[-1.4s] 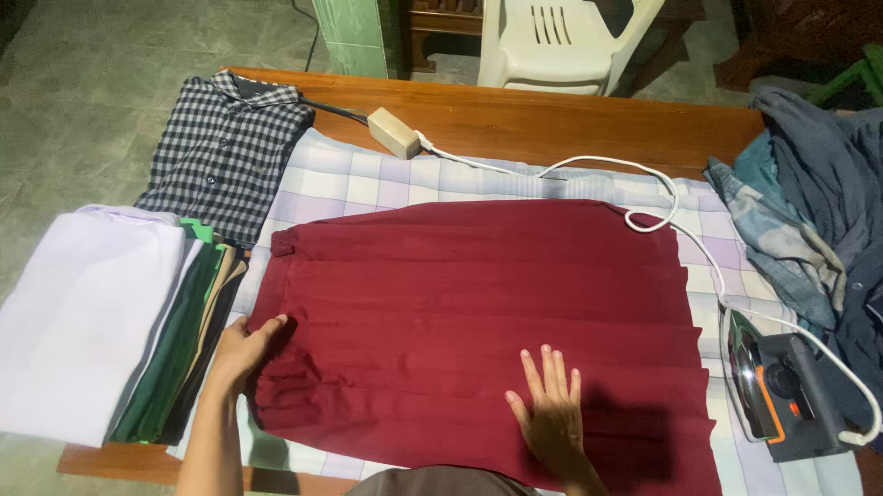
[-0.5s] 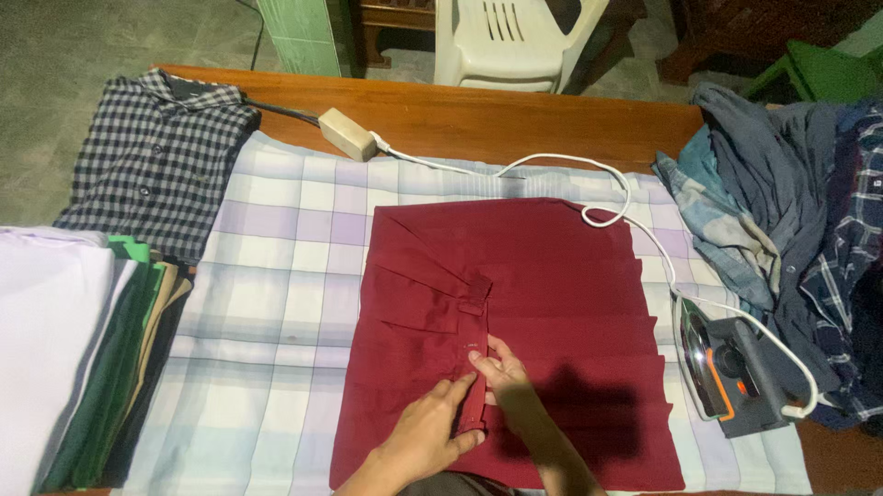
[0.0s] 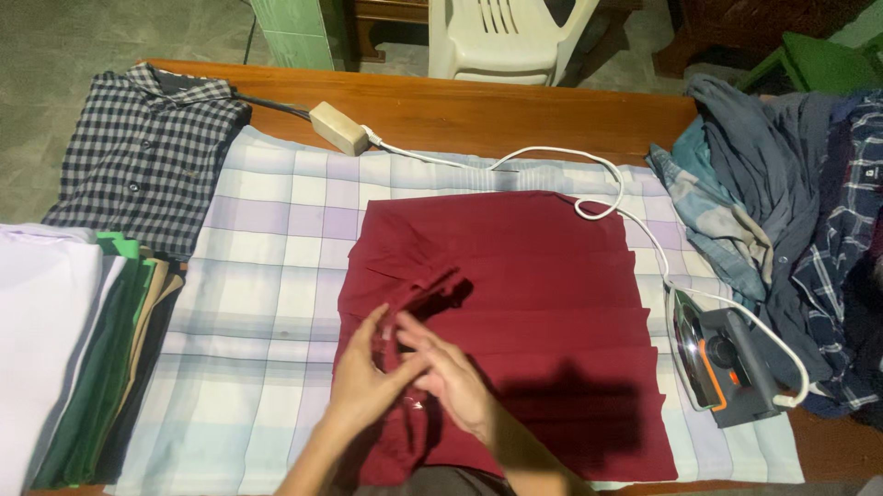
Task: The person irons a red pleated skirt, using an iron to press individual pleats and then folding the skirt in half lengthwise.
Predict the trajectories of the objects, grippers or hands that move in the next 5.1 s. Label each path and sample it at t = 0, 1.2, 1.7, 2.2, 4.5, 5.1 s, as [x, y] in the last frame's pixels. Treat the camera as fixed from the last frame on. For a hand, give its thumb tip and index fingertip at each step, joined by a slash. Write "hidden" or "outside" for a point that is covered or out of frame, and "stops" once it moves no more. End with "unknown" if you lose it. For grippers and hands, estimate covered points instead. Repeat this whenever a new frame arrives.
red pleated skirt: [504, 331] [488, 334] [474, 362] [465, 386] [410, 303] [430, 321]
left hand: [424, 356]/[383, 300] [269, 404]/[300, 403] [246, 386]/[269, 380] [215, 408]/[242, 389] [189, 347]/[199, 342] [211, 329]/[200, 330]
right hand: [427, 344]/[407, 319] [339, 368]/[359, 349] [379, 469]/[381, 427] [511, 412]/[473, 432] [612, 319]/[619, 339] [655, 420]/[675, 426]

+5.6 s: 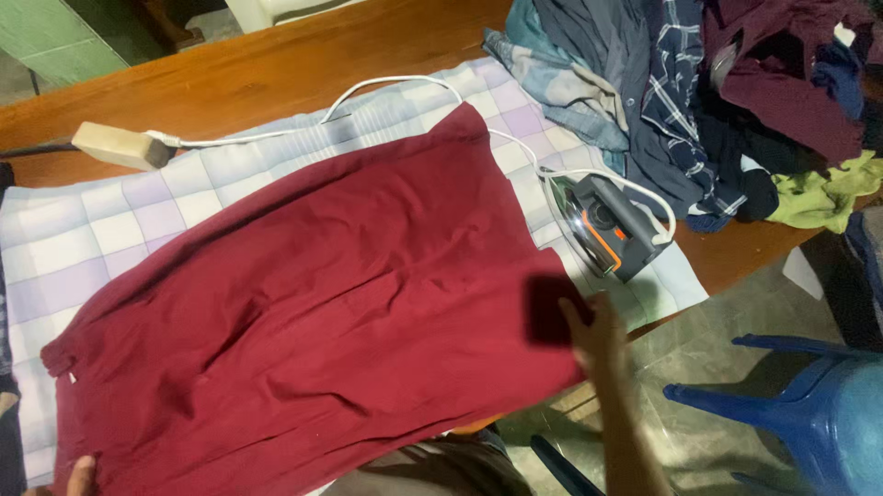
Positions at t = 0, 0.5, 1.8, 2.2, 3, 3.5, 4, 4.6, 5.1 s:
red pleated skirt: [331, 317] [327, 313] [318, 312] [318, 312] [318, 312] [323, 326] [291, 311] [287, 298] [284, 306]
gray and orange iron: [604, 226] [604, 226] [643, 194] [643, 198] [646, 202] [623, 194] stops
left hand: [95, 423]/[59, 445] [125, 435]/[74, 457] [195, 421]/[123, 403] [193, 434]/[127, 407] [189, 436]/[124, 417] [125, 361]/[65, 377] [84, 374]/[16, 388] [54, 361]/[18, 394] [30, 364]/[13, 375]
right hand: [562, 303]/[586, 303] [595, 305]/[611, 307] [639, 223]/[649, 201] [629, 224]/[643, 210] [635, 234]/[648, 225] [469, 209]/[489, 186] [350, 263]/[361, 220] [460, 142]/[445, 113] [456, 129]/[464, 121]

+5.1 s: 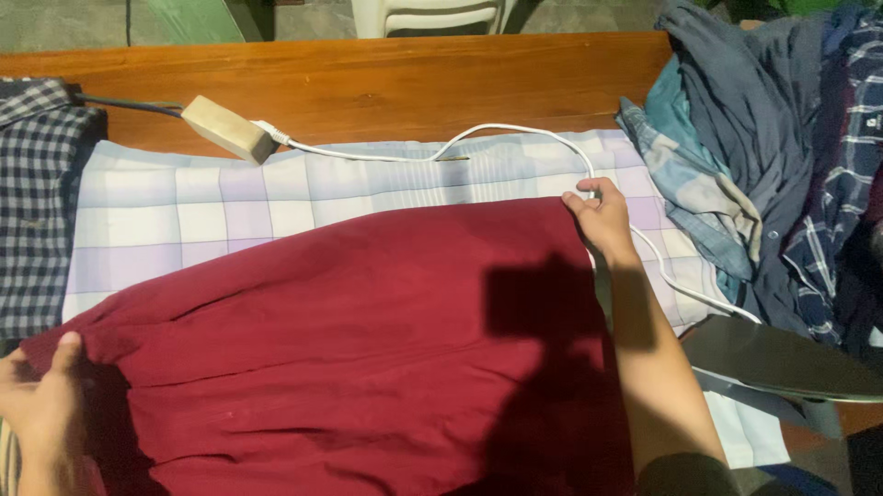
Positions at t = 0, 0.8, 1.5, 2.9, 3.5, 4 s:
red pleated skirt: [359, 358] [360, 343] [351, 337] [382, 353] [386, 345] [393, 344]
left hand: [70, 340]/[50, 347] [94, 341]/[77, 358] [70, 343]/[87, 357] outside/[124, 490] outside/[196, 491] outside
right hand: [570, 199]/[580, 193] [598, 195]/[621, 165] [576, 187]/[590, 172] [644, 403]/[648, 409] [677, 415]/[679, 422] [676, 408]/[681, 412]

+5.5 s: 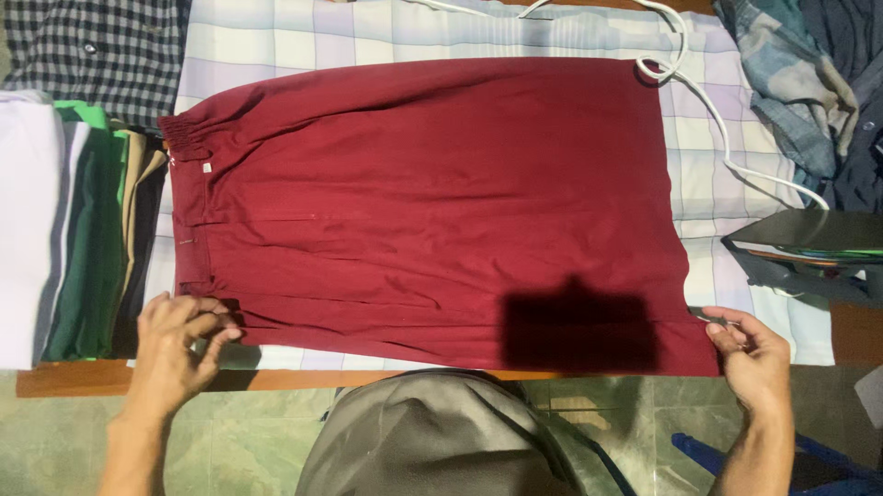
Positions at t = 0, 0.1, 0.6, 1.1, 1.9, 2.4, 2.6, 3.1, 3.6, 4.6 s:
red pleated skirt: [435, 218] [437, 215] [428, 212] [428, 203] [423, 214] [429, 219] [425, 222] [415, 218] [423, 219] [429, 223]
left hand: [232, 333]/[227, 324] [222, 332]/[215, 324] [235, 329]/[211, 318] [245, 304]/[224, 305] [252, 336]/[214, 318] [239, 341]/[209, 329] [241, 339]/[208, 330] [247, 317]/[238, 303] [269, 315]/[259, 303] [239, 298]/[214, 294]
right hand: [709, 327]/[705, 315] [713, 332]/[707, 322] [721, 367]/[720, 331] [696, 331]/[714, 291] [695, 355]/[712, 327] [706, 376]/[707, 349] [714, 382]/[709, 373] [672, 329]/[683, 319] [686, 304]/[688, 310] [691, 311]/[690, 304]

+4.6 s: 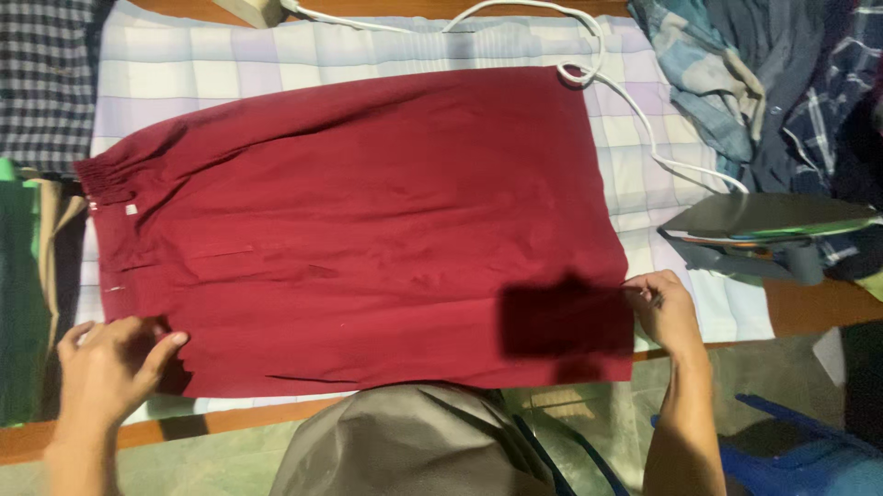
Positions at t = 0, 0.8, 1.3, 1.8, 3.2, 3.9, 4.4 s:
red pleated skirt: [373, 241] [349, 242] [357, 248] [349, 250] [356, 252] [419, 233] [441, 218]
left hand: [182, 340]/[155, 339] [204, 314]/[188, 301] [189, 305]/[162, 306] [204, 307]/[180, 307] [218, 290]/[197, 290] [493, 288]/[484, 245] [517, 264]/[497, 254]
right hand: [632, 295]/[630, 288] [615, 253]/[622, 252] [627, 252]/[631, 236] [609, 241]/[608, 234] [613, 244]/[623, 250] [505, 311]/[504, 296] [626, 282]/[635, 273]

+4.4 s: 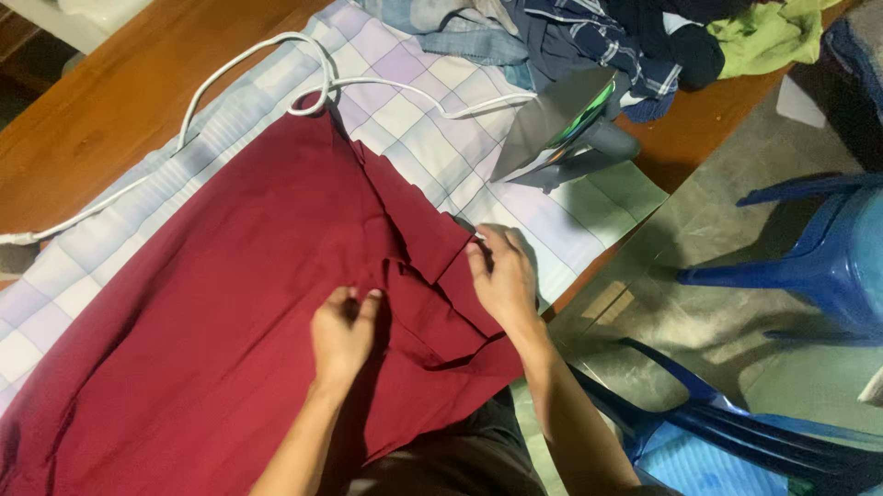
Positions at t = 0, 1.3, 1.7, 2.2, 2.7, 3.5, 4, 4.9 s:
red pleated skirt: [262, 317] [256, 300] [251, 303] [242, 332] [248, 366] [245, 388] [236, 390] [246, 374]
left hand: [374, 296]/[358, 295] [310, 342]/[312, 342] [340, 305]/[346, 295] [337, 372]/[314, 331] [234, 441]/[209, 418] outside outside outside
right hand: [477, 245]/[483, 229] [441, 296]/[425, 287] [428, 320]/[437, 341] [488, 248]/[499, 243] [458, 221]/[468, 199] [475, 207]/[467, 204] [396, 237]/[414, 241] [503, 241]/[515, 233]

